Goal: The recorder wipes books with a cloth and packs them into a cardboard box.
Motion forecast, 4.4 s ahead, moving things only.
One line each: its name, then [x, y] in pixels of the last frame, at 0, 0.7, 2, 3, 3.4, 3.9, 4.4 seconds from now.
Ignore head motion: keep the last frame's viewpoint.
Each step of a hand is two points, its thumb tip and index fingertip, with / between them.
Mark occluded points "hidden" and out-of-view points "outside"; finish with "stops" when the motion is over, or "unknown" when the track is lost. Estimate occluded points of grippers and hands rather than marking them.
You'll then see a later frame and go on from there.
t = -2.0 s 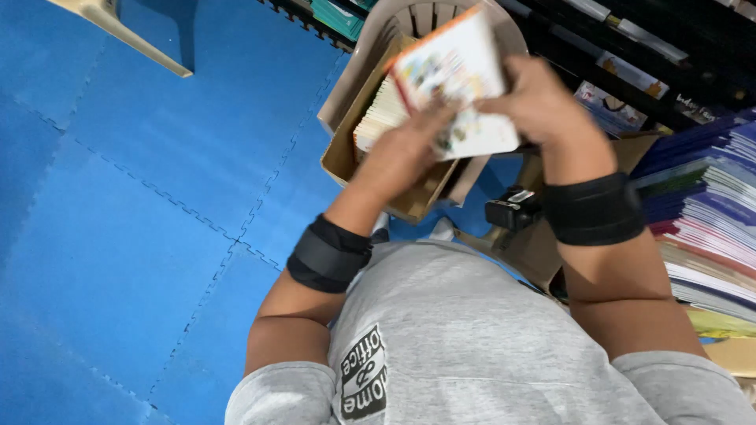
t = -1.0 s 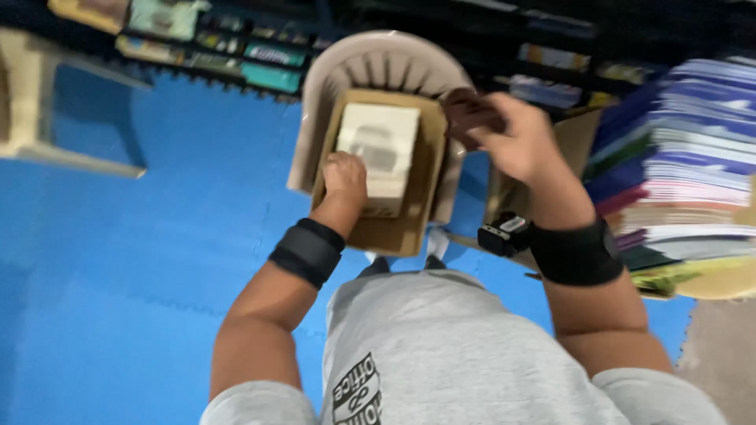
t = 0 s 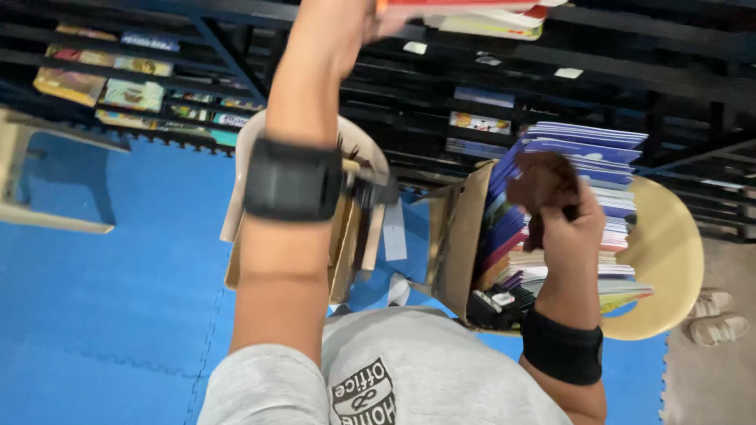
brown cloth: [543, 187] [412, 81] hidden [310, 237] [414, 211] [512, 222] [526, 182]
white board book with orange spine: hidden [376, 133] [288, 161] [325, 262] hidden hidden hidden
right hand: [542, 192]/[545, 177] [395, 136]/[414, 87] [303, 131]/[279, 110] [326, 253]/[326, 238] [409, 226]/[417, 212] [509, 232]/[514, 215] [526, 191]/[529, 171]

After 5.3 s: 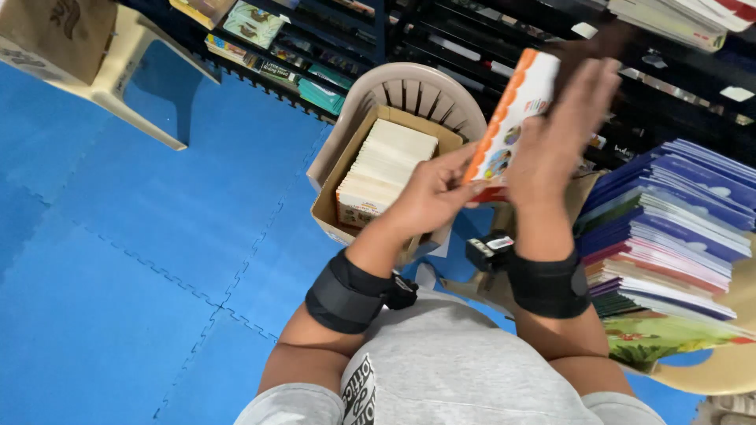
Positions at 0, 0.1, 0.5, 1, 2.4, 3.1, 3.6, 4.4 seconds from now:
brown cloth: [585, 53] [578, 50] [617, 123] [424, 114] [457, 178] [632, 242] [686, 205] [506, 74]
white board book with orange spine: [517, 124] [524, 114] [515, 142] [467, 101] hidden hidden hidden hidden
left hand: [482, 186]/[490, 140] [491, 192]/[502, 146] [438, 154]/[425, 113] [414, 163]/[411, 144] [384, 182]/[385, 183] [634, 23]/[628, 11] [532, 74]/[535, 52] [433, 179]/[432, 147]
right hand: [540, 121]/[595, 77] [509, 130]/[573, 81] [555, 145]/[589, 113] [413, 173]/[426, 121] [448, 197]/[464, 187] [629, 243]/[637, 239] [698, 209]/[704, 194] [470, 126]/[506, 82]

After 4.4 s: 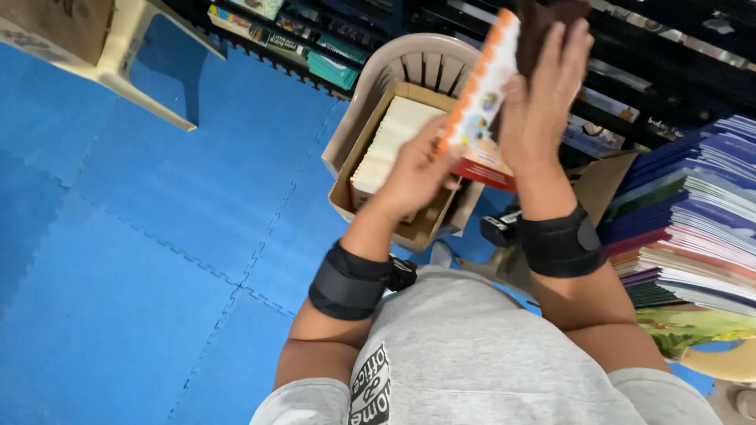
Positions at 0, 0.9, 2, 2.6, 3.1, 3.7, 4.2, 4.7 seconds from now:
brown cloth: [543, 26] [431, 87] [393, 178] [592, 143] [666, 191] outside [544, 29] [556, 50]
white board book with orange spine: [490, 104] [467, 94] [400, 193] hidden hidden hidden hidden hidden
white board book with green illustration: hidden hidden hidden hidden outside outside [492, 63] [464, 85]
left hand: [458, 147]/[457, 113] [428, 137]/[426, 97] [370, 174]/[369, 175] [505, 80]/[496, 82] outside [571, 21]/[575, 1] [438, 121]/[440, 93] [422, 131]/[387, 82]
right hand: [500, 87]/[543, 35] [424, 139]/[434, 88] [408, 193]/[405, 183] [577, 157]/[589, 137] [653, 195]/[666, 174] outside [505, 99]/[531, 39] [510, 80]/[531, 38]

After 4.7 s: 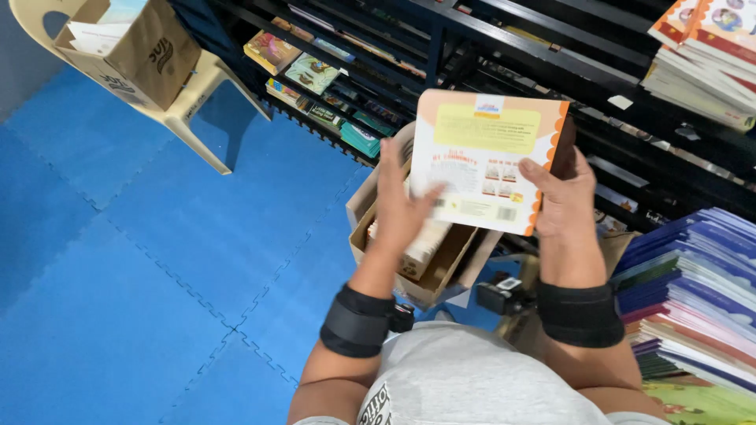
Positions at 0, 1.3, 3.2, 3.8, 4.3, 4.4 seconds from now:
brown cloth: [566, 144] [425, 239] [667, 255] [491, 149] [591, 130] [596, 166]
white board book with green illustration: [487, 161] [415, 253] hidden hidden hidden hidden
white community helpers board book: [726, 24] hidden hidden [531, 137] [528, 159] [521, 181]
left hand: [445, 193]/[421, 148] [383, 232]/[398, 213] unknown
right hand: [526, 162]/[545, 132] [438, 259]/[427, 240] [666, 266]/[683, 253] [484, 193]/[504, 140] [539, 172]/[566, 145] [557, 184]/[576, 165]

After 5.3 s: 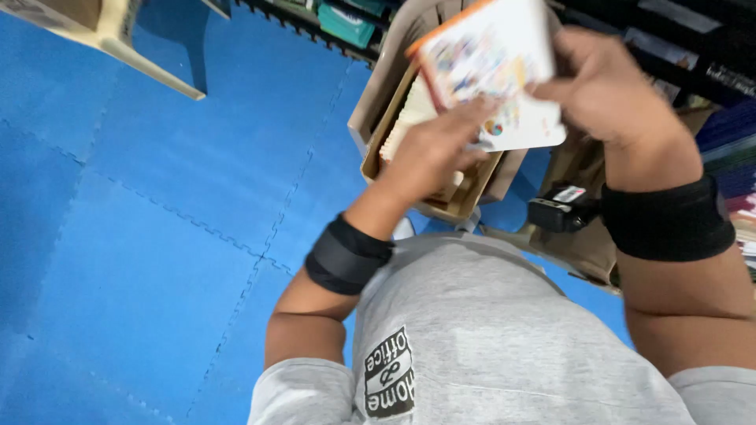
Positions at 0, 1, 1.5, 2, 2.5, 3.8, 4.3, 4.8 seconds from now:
brown cloth: hidden [504, 138] [579, 136] [724, 129] [754, 181] outside outside outside
white community helpers board book: [490, 73] [413, 188] hidden hidden hidden hidden hidden hidden
white board book with orange spine: hidden hidden hidden hidden hidden [669, 2] [608, 63] [593, 55]
left hand: [474, 147]/[497, 100] [445, 196]/[448, 184] [444, 209]/[448, 198] [697, 15]/outside unknown
right hand: [524, 91]/[521, 54] [508, 156]/[512, 136] [579, 151]/[579, 132] [713, 138]/[711, 126] [753, 185]/outside [666, 21]/outside [723, 18]/[742, 3] [644, 19]/outside

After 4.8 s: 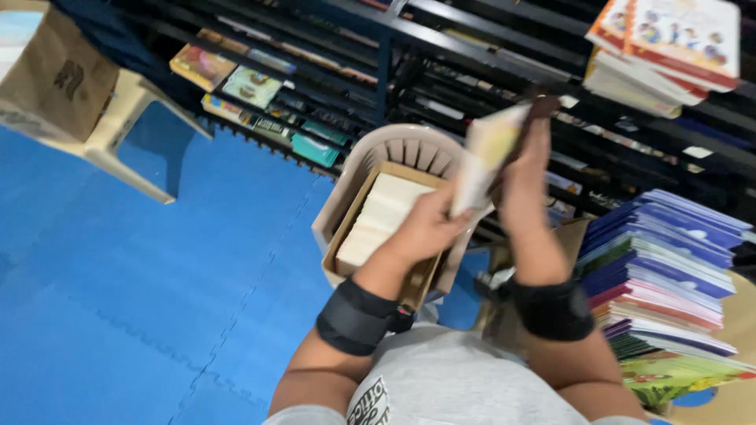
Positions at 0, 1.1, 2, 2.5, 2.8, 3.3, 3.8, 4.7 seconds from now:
brown cloth: [539, 111] [395, 231] [632, 192] [716, 113] outside [663, 69] [560, 82] hidden
white board book with orange spine: [490, 156] [387, 262] hidden hidden hidden hidden hidden hidden
white community helpers board book: [683, 38] hidden [699, 2] [694, 17] [729, 29] [653, 103] [520, 114] [417, 195]
left hand: [468, 211]/[473, 168] [354, 247]/[355, 249] [673, 21]/[629, 12] [642, 48]/[607, 7] [658, 47]/[626, 15] [570, 173]/[585, 123] [503, 203]/[505, 151] [407, 233]/[421, 204]
right hand: [515, 134]/[522, 105] [408, 240]/[401, 223] [634, 200]/[641, 190] [748, 86]/[749, 87] [723, 76]/[739, 73] [633, 117]/[647, 86] [508, 140]/[550, 97] [463, 167]/[448, 139]

